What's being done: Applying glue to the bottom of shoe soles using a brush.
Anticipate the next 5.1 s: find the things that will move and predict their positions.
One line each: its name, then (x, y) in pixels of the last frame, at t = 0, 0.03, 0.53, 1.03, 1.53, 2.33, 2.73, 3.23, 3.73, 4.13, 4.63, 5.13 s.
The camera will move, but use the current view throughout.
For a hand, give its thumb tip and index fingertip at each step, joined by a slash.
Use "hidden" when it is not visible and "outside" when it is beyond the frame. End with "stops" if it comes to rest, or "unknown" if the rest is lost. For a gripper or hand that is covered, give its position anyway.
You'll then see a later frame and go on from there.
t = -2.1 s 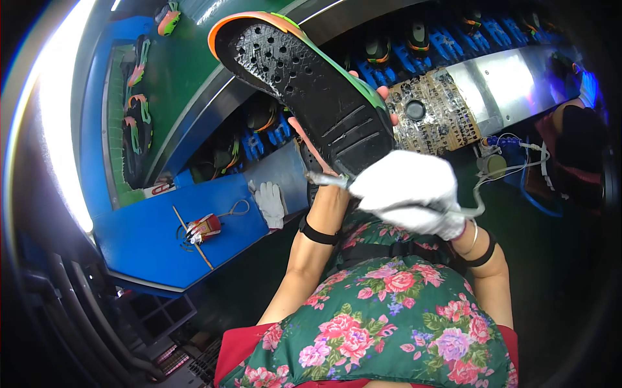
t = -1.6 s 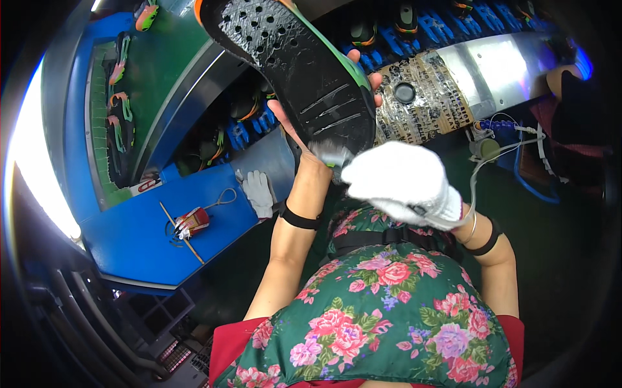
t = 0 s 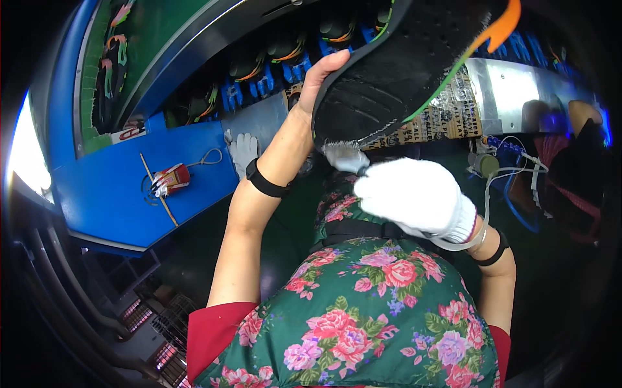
black sole with orange and green trim: (413, 63) (412, 65) (375, 68) (157, 66) (133, 30) stops
black sole with orange and green trim: hidden hidden hidden hidden hidden (185, 84) (330, 162) (370, 139) (379, 120) (372, 114) (361, 106) (359, 95)
glue brush with feed tube: (363, 169) (363, 178) (391, 107) (407, 92) (391, 122) (469, 109) (393, 122) (402, 104) (376, 61) (346, 87) (369, 94) (358, 129)
left hand: (334, 46)/(382, 56) (337, 50)/(381, 58) (321, 70)/(376, 70) (119, 131)/(184, 35) outside (139, 131)/(144, 98) (284, 72)/(315, 73) (308, 111)/(398, 113) (323, 109)/(395, 93) (310, 116)/(385, 97) (299, 107)/(369, 87) (293, 92)/(383, 82)
right hand: (384, 203)/(367, 196) (384, 211)/(367, 205) (409, 121)/(405, 113) (419, 108)/(419, 88) (401, 128)/(398, 112) (479, 120)/(483, 106) (416, 139)/(416, 120) (415, 123)/(412, 104) (393, 131)/(379, 105) (383, 144)/(367, 124) (385, 152)/(372, 129) (381, 167)/(364, 149)

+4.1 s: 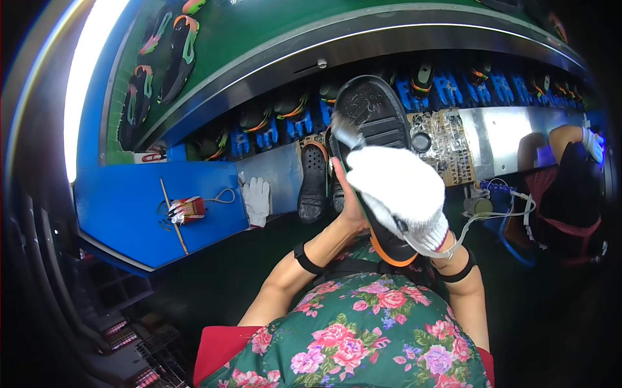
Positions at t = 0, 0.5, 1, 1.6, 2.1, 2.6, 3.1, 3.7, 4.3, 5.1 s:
black sole with orange and green trim: (375, 167) (367, 160) (366, 151) (362, 145) (351, 139) (353, 128) (343, 114) (358, 112) (381, 121) (400, 138)
glue brush with feed tube: (358, 145) (374, 151) (364, 178) (365, 189) (376, 194) (370, 203) (372, 200) (368, 202) (390, 196) (368, 206)
left hand: (324, 166)/(386, 153) (315, 158)/(373, 144) (312, 145)/(385, 141) (298, 140)/(383, 144) (280, 137)/(369, 128) (264, 134)/(364, 123) (261, 125)/(360, 101) (266, 116)/(365, 94) (282, 106)/(388, 98) (351, 97)/(403, 126)
right hand: (383, 190)/(371, 173) (384, 195)/(375, 178) (381, 208)/(368, 193) (375, 226)/(364, 215) (385, 226)/(380, 218) (385, 228)/(379, 219) (384, 223)/(382, 218) (379, 234)/(372, 229) (399, 217)/(400, 213) (385, 240)/(372, 234)

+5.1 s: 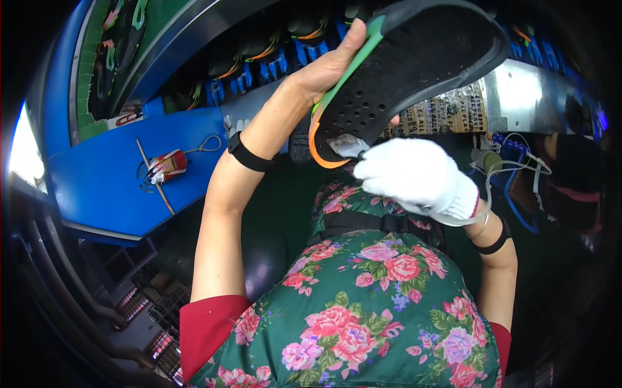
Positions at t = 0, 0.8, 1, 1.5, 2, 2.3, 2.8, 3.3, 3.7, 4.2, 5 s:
black sole with orange and green trim: (403, 70) (366, 110) (374, 105) (395, 92) (391, 83) (376, 68) (354, 40) (340, 28) (345, 31) (364, 49) (425, 72)
glue brush with feed tube: (363, 153) (402, 113) (404, 122) (443, 42) (415, 59) (404, 67) (371, 113) (380, 106) (369, 148) (384, 144) (382, 154)
left hand: (338, 20)/(406, 58) (359, 112)/(385, 112) (309, 85)/(364, 75) (343, 98)/(403, 93) (338, 96)/(398, 90) (330, 82)/(388, 79) (306, 55)/(400, 45) (295, 43)/(395, 25) (282, 50)/(386, 14) (284, 52)/(396, 32) (344, 50)/(389, 61)
right hand: (384, 196)/(367, 190) (415, 139)/(410, 135) (412, 159)/(406, 151) (447, 114)/(435, 86) (417, 126)/(402, 103) (408, 127)/(401, 109) (389, 145)/(386, 135) (382, 166)/(371, 141) (385, 193)/(376, 180) (396, 181)/(393, 173) (396, 194)/(393, 190)

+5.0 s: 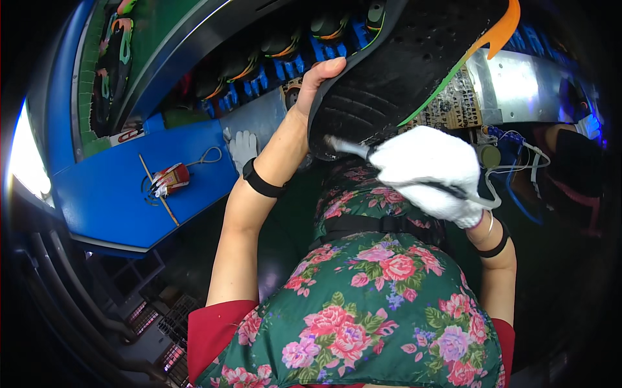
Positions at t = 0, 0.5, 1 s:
black sole with orange and green trim: (408, 70) (382, 68) (343, 75)
glue brush with feed tube: (369, 153) (404, 95) (344, 180)
left hand: (328, 56)/(372, 63) (337, 63)/(389, 67) (298, 82)/(368, 73)
right hand: (386, 191)/(381, 187) (426, 102)/(420, 89) (377, 194)/(361, 185)

